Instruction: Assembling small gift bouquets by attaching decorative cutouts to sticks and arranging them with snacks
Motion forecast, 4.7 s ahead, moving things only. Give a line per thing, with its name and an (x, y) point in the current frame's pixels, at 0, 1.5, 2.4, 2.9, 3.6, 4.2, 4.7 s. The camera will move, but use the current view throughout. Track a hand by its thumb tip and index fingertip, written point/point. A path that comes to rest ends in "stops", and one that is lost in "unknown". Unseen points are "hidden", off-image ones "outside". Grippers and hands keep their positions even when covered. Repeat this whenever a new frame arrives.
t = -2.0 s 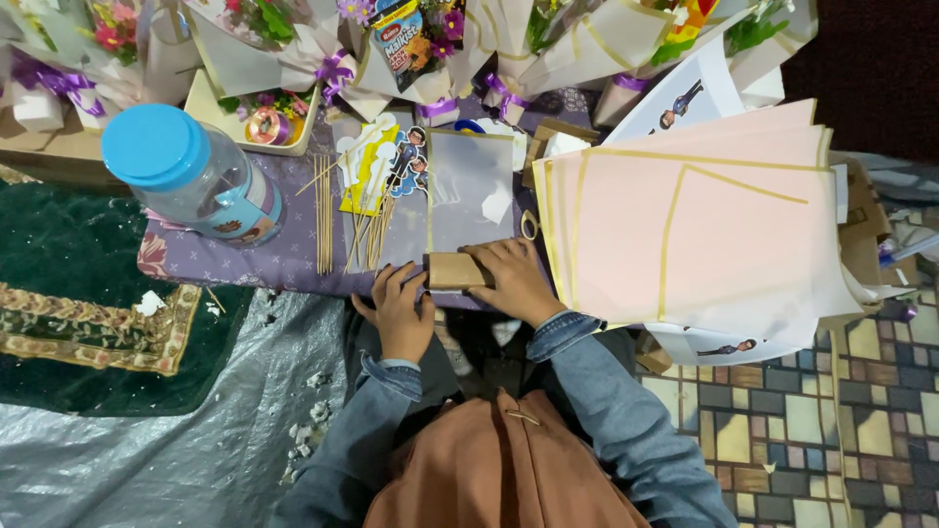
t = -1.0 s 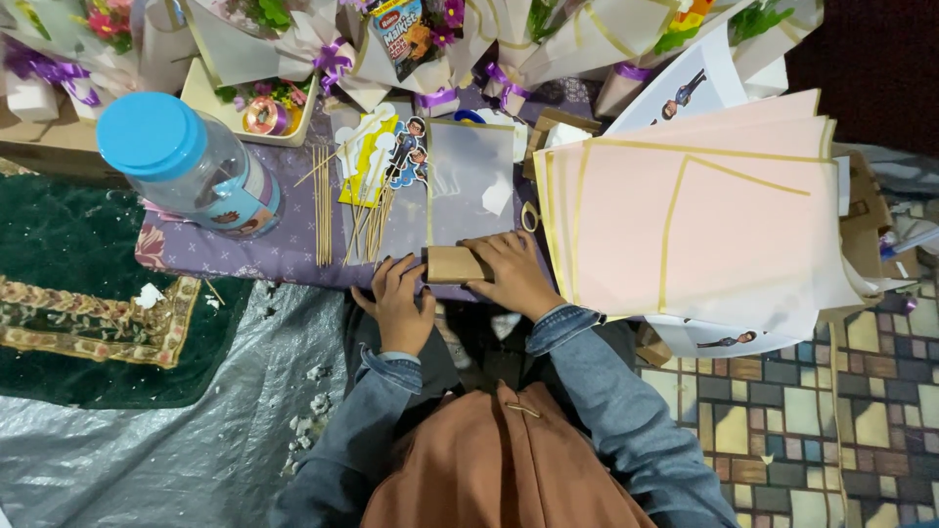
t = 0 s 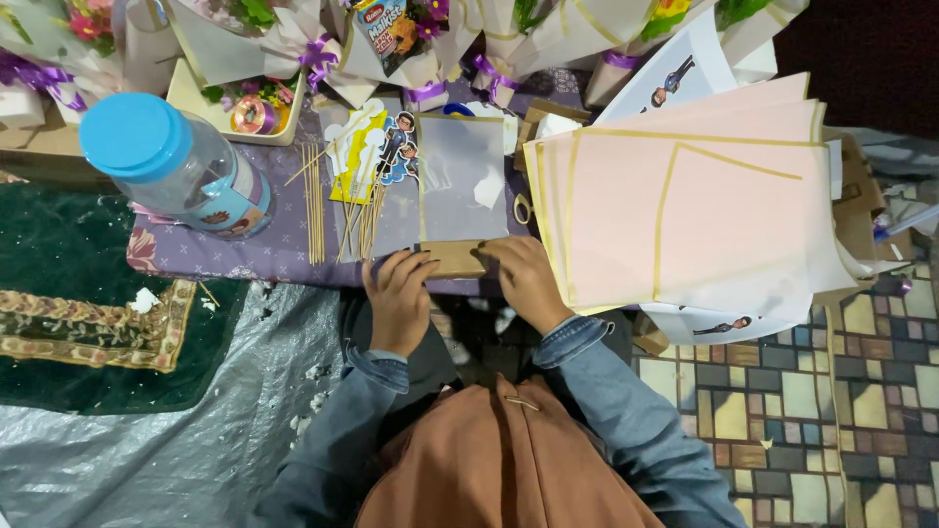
small brown cardboard block: (455, 258) (456, 257) (460, 255) (463, 246) (460, 233) stops
left hand: (420, 285)/(433, 263) (447, 282)/(459, 262) (465, 288)/(454, 266) (464, 265)/(452, 251) (460, 247)/(457, 226) (442, 254)/(448, 221) (444, 247)/(445, 225)
right hand: (502, 261)/(482, 251) (505, 276)/(495, 262) (499, 263)/(500, 266) (512, 250)/(511, 248) (483, 240)/(471, 220) (482, 245)/(472, 217) (467, 251)/(464, 218)

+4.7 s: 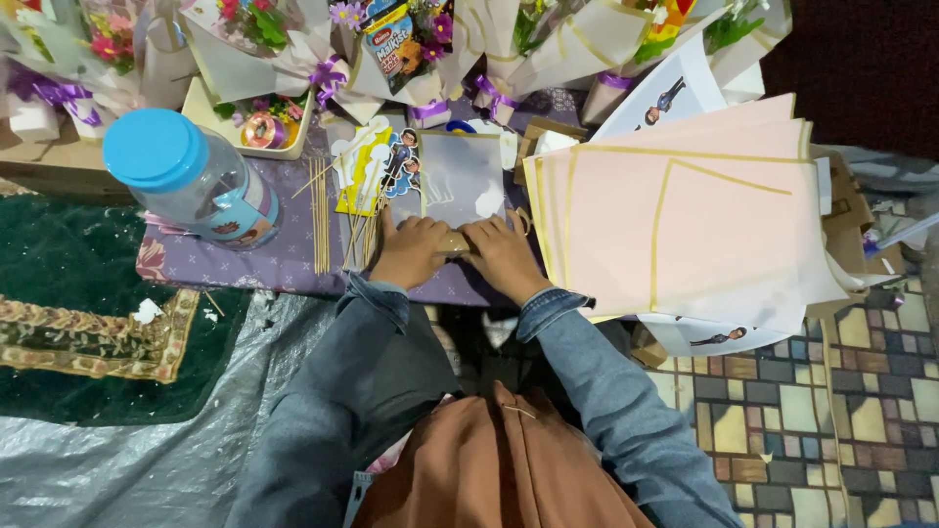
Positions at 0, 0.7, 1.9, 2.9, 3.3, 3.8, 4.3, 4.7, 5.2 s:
small brown cardboard block: (453, 242) (454, 239) (463, 238) (464, 234) (464, 234) (468, 235) (473, 238) stops
blue tape dispenser: (461, 128) (461, 128) (461, 128) (461, 128) (458, 111) (477, 165) (465, 206) (467, 206) (459, 210)
left hand: (442, 256)/(444, 234) (446, 252)/(441, 235) (461, 259)/(458, 220) (461, 244)/(457, 223) (460, 243)/(457, 223) (462, 247)/(458, 227) stops
right hand: (465, 259)/(462, 228) (463, 250)/(462, 228) (465, 249)/(462, 224) (462, 113)/(466, 117) (467, 99)/(473, 98) (478, 142)/(481, 140) (478, 178)/(474, 175) (469, 208)/(474, 192) (473, 188)/(466, 185)

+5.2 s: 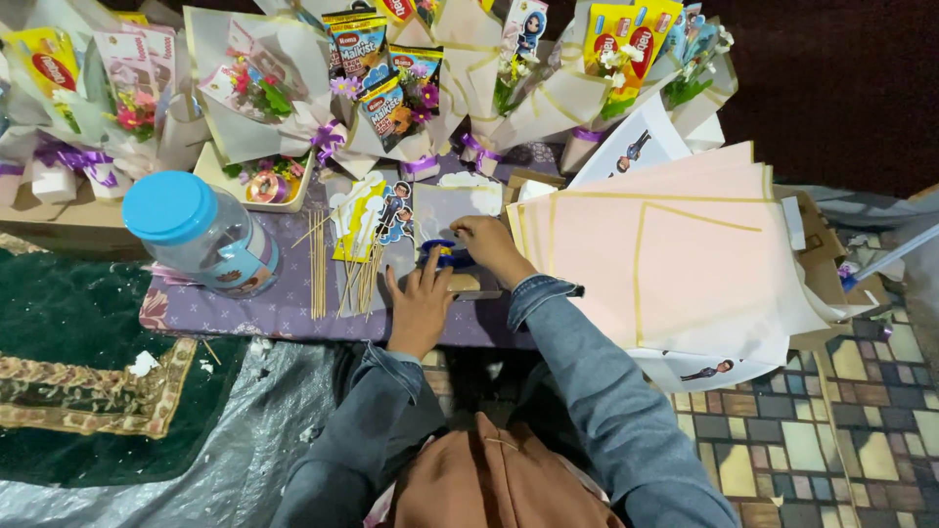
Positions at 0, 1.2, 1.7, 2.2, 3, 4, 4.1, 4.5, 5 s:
right hand: (457, 233)/(451, 230) (463, 250)/(471, 254) (465, 252)/(472, 252) (476, 250)/(486, 250) (459, 246)/(464, 248) (473, 259)/(478, 257) (479, 260)/(483, 260) (478, 263)/(484, 265) (475, 266)/(482, 268)

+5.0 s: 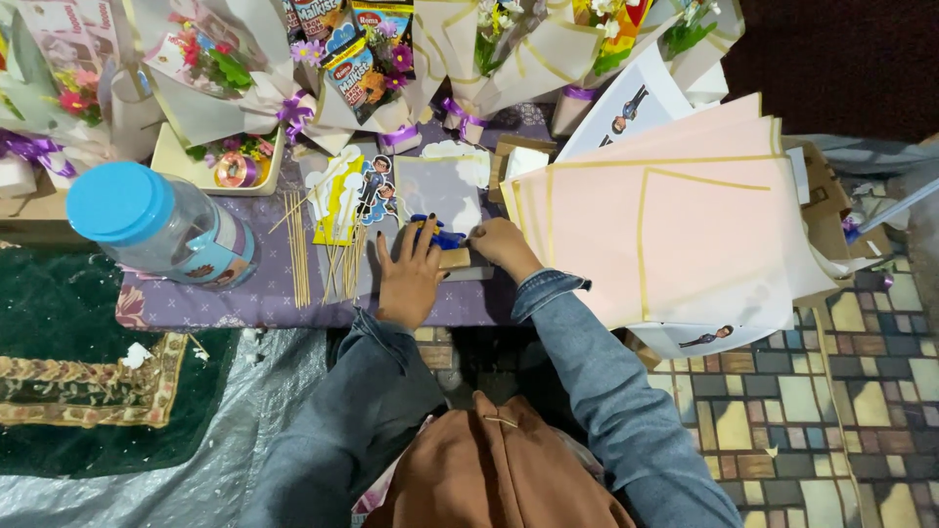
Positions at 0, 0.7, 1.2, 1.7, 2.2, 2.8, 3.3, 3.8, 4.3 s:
right hand: (466, 242)/(474, 243) (483, 236)/(482, 235) (478, 270)/(481, 238) (487, 253)/(488, 241) (478, 262)/(478, 261) (449, 278)/(449, 273) (454, 271)/(454, 271) (456, 263)/(461, 275) (454, 263)/(462, 275)

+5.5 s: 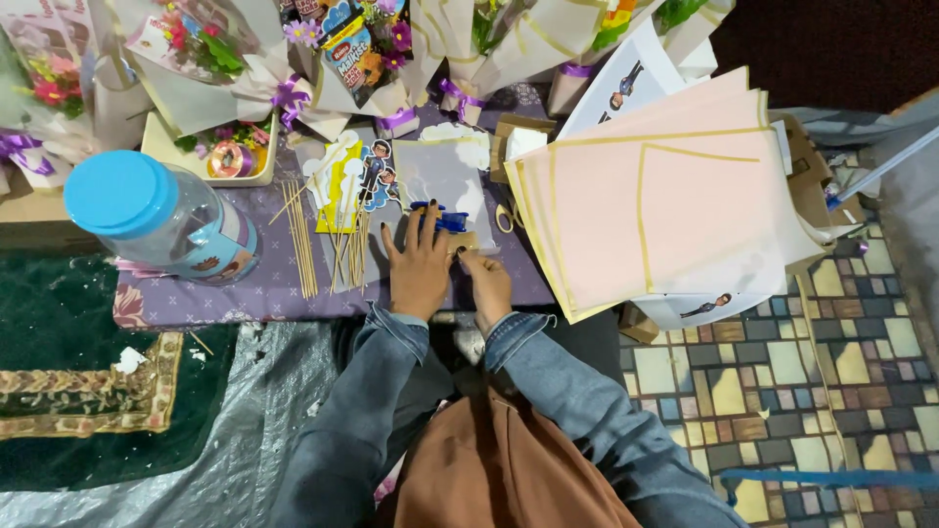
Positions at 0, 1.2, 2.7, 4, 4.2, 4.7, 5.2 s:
small brown cardboard block: (459, 242) (460, 244) (451, 249) (445, 258) stops
left hand: (449, 253)/(443, 234) (449, 256)/(443, 236) (443, 273)/(447, 230) (443, 275)/(432, 252) (445, 277)/(433, 252) (443, 273)/(431, 250) (442, 269)/(430, 245)
right hand: (464, 252)/(471, 262) (470, 262)/(467, 267) (466, 256)/(466, 236) (470, 268)/(465, 243) stops

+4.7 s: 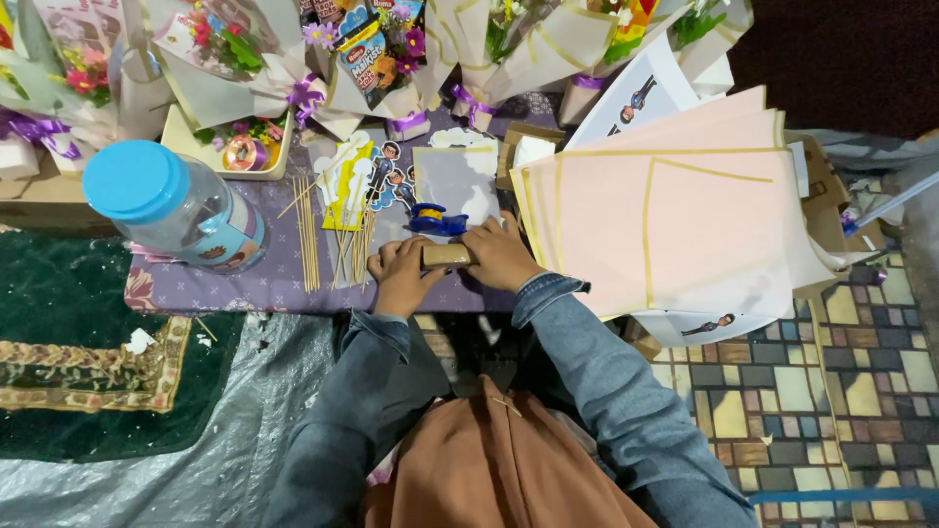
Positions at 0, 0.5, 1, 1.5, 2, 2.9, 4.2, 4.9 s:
left hand: (442, 273)/(431, 249) (440, 269)/(430, 245) (450, 265)/(446, 241) (446, 236)/(443, 207) (440, 213)/(439, 199) stops
right hand: (469, 270)/(466, 244) (472, 266)/(466, 246) (477, 260)/(465, 244) (467, 265)/(464, 240) (469, 263)/(470, 228) (449, 214)/(459, 215) (475, 221)/(482, 222) (478, 223)/(486, 224)

